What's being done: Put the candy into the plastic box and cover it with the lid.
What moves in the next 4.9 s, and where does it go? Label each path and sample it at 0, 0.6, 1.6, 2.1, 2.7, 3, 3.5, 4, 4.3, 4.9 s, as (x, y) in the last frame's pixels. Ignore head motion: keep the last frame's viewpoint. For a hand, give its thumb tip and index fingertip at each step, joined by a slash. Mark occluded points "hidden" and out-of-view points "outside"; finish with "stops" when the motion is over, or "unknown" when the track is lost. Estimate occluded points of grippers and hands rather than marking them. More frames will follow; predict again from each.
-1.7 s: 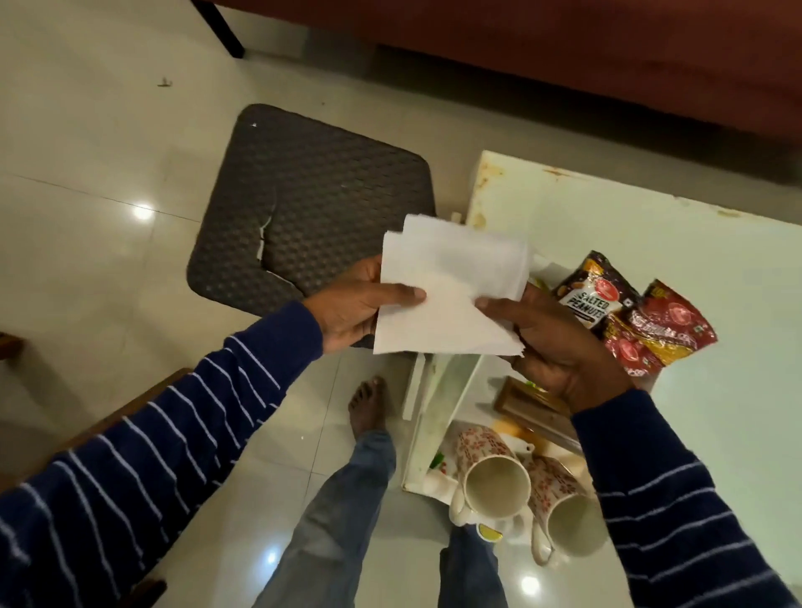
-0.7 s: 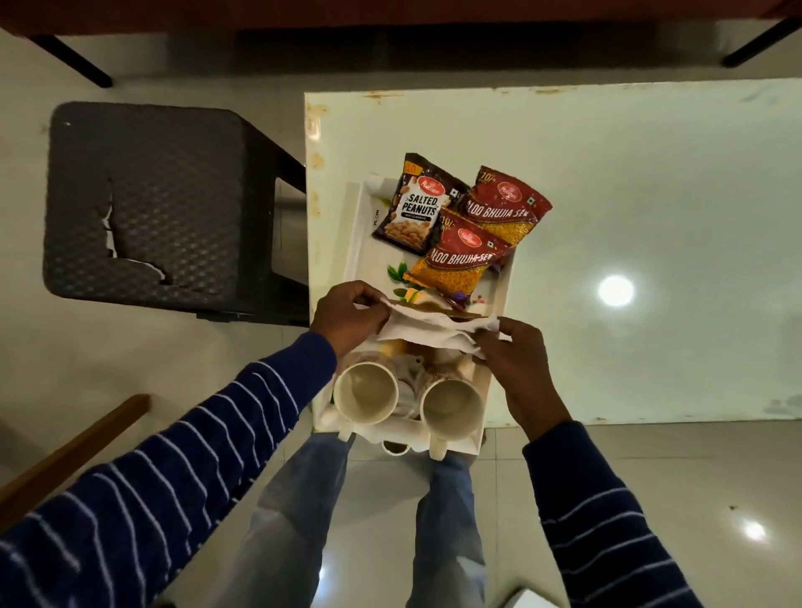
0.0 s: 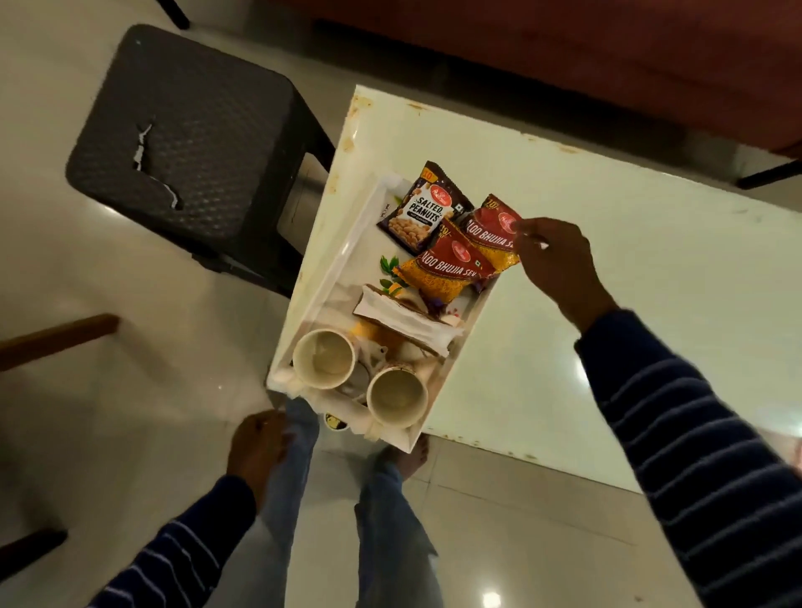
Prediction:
white tissue: (405, 321) (409, 320) (566, 329) (625, 335) (648, 348) (671, 352) stops
white tray with mugs and snacks: (392, 311) (404, 311) (555, 314) (616, 323) (637, 337) stops
clear plastic box: hidden hidden (754, 464) (754, 464) (754, 464) (754, 464) (754, 464) (754, 464) (754, 464) (787, 485)
pink lid: hidden hidden (794, 481) (794, 481) (794, 481) (794, 481) (794, 481) (794, 481) (794, 481) outside
left hand: (285, 421)/(293, 421) (337, 419)/(338, 404) (452, 307)/(451, 303) (521, 285)/(526, 276) (542, 300)/(539, 292) (543, 265)/(517, 269) outside (786, 552)/(786, 465) outside outside
right hand: (519, 236)/(515, 228) (474, 195)/(463, 200) (715, 315)/(699, 316) (759, 365)/(736, 359) (773, 372)/(759, 368) outside/(797, 377) outside (769, 485)/outside outside outside

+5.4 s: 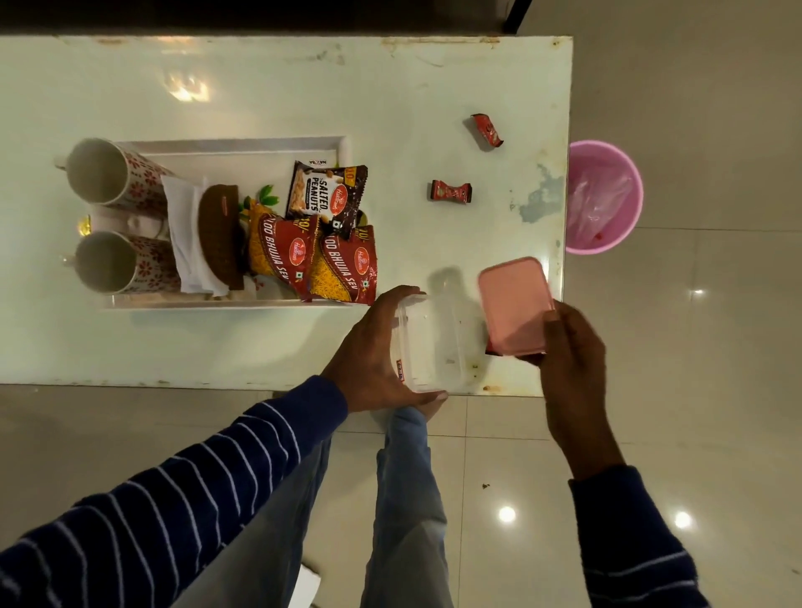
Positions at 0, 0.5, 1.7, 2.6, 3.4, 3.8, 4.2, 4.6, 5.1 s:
clear plastic box: (432, 341) (410, 344) (432, 306) (442, 272) (447, 272) (450, 276) (448, 276) (454, 278) (447, 276)
pink lid: (516, 306) (515, 272) (515, 272) (515, 272) (515, 272) (498, 273) (498, 272) (456, 271) (450, 271)
red wrapped candy: (497, 336) (497, 336) (497, 336) (451, 282) (458, 280) (462, 283) (461, 283) hidden hidden
red wrapped candy: (451, 192) (451, 192) (451, 192) (430, 267) (432, 257) (436, 261) (436, 259) hidden hidden
red wrapped candy: (486, 130) (486, 130) (486, 130) (486, 130) (439, 289) (443, 291) (441, 290) hidden hidden
left hand: (444, 390)/(419, 293) (427, 392)/(397, 289) (447, 342)/(421, 254) (462, 307)/(418, 234) (461, 313)/(424, 236) (462, 315)/(426, 239) (456, 311)/(425, 239) (438, 293)/(425, 236) (449, 313)/(427, 232)
right hand: (556, 316)/(538, 300) (544, 296)/(565, 292) (450, 210)/(444, 174) (474, 153)/(481, 122) (507, 287)/(542, 265) (512, 280)/(523, 267) (489, 270)/(509, 276) (431, 286)/(454, 282) (435, 268)/(472, 242)

